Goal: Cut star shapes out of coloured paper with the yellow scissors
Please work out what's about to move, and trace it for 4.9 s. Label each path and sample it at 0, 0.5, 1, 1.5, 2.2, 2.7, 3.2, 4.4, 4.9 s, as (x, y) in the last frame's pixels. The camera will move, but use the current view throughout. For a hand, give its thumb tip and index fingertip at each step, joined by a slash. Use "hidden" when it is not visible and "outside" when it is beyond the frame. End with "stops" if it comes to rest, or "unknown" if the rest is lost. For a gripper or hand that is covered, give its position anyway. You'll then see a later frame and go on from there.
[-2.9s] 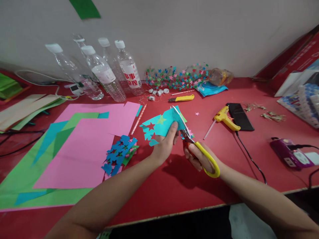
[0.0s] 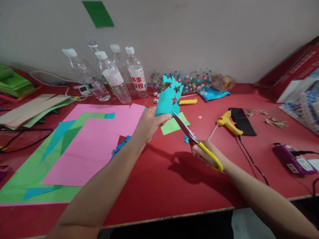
turquoise paper with star cutouts: (169, 98) (170, 99) (170, 98) (167, 100) (168, 98) (166, 101) (164, 105) (174, 95) (176, 96)
left hand: (173, 115)/(163, 120) (173, 116)/(163, 121) (173, 115)/(165, 120) (174, 114)/(171, 120) (173, 114)/(167, 123) (174, 114)/(171, 122) (176, 115)/(174, 127) (174, 114)/(173, 114) (171, 111)/(169, 113)

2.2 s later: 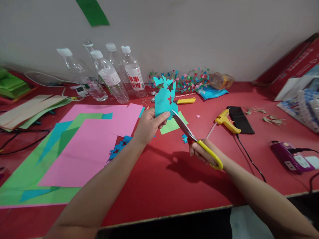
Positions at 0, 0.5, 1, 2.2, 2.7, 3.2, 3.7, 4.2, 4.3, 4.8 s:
turquoise paper with star cutouts: (165, 97) (163, 100) (161, 104) (171, 94) (173, 95) (178, 101) (178, 103) (178, 102) (178, 103) (178, 105)
left hand: (170, 113)/(164, 122) (171, 113)/(168, 121) (173, 115)/(172, 126) (171, 114)/(170, 114) (168, 110)/(166, 112) (170, 111)/(170, 115) (170, 112)/(168, 118) (170, 111)/(169, 117) (170, 111)/(168, 117) (170, 113)/(166, 120)

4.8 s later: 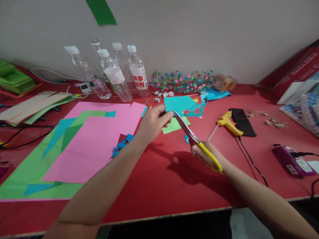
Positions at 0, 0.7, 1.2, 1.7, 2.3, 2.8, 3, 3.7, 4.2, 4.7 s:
turquoise paper with star cutouts: (183, 106) (183, 106) (183, 100) (181, 100) (179, 100) (178, 100) (178, 100) (184, 106) (182, 110) (181, 112)
left hand: (174, 113)/(170, 120) (173, 113)/(169, 120) (174, 112)/(172, 117) (176, 114)/(174, 121) (178, 115)/(176, 123) (178, 115)/(176, 125) (178, 115)/(176, 123) (171, 110)/(170, 118) (171, 111)/(168, 118) (171, 111)/(167, 117)

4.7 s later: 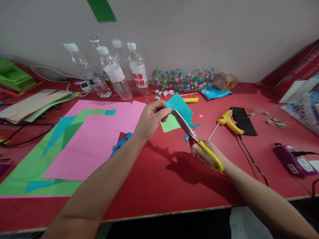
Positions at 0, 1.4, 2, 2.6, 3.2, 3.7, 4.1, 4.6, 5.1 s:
turquoise paper with star cutouts: (181, 110) (180, 114) (180, 113) (181, 113) (188, 107) (188, 107) (188, 108) (188, 107) (182, 111)

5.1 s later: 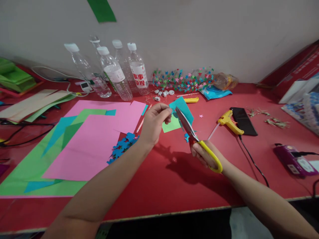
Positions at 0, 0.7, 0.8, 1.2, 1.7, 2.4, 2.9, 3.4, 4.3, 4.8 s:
turquoise paper with star cutouts: (182, 112) (176, 113) (177, 114) (176, 115) (175, 116) (174, 116) (173, 117) (177, 118) (180, 121) (181, 121)

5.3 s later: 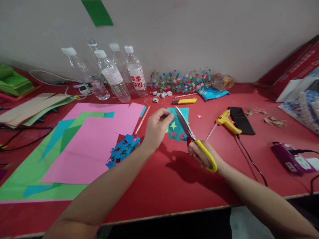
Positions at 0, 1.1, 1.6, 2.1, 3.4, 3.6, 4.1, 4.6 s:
yellow-handled scissors: (195, 140) (218, 122) (209, 127) (214, 125) (195, 144) stops
turquoise paper with star cutouts: (178, 123) (200, 128) (192, 134) (185, 134) (158, 118) (161, 124) (162, 125) (162, 127)
left hand: (174, 115)/(172, 118) (193, 138)/(193, 137) (194, 139)/(189, 134) (196, 146)/(194, 140) (170, 115)/(174, 124) (177, 120)/(182, 133) stops
right hand: (186, 142)/(192, 154) (205, 124)/(212, 133) (195, 133)/(204, 144) (198, 130)/(200, 136) (186, 150)/(192, 152) (188, 151)/(190, 156) stops

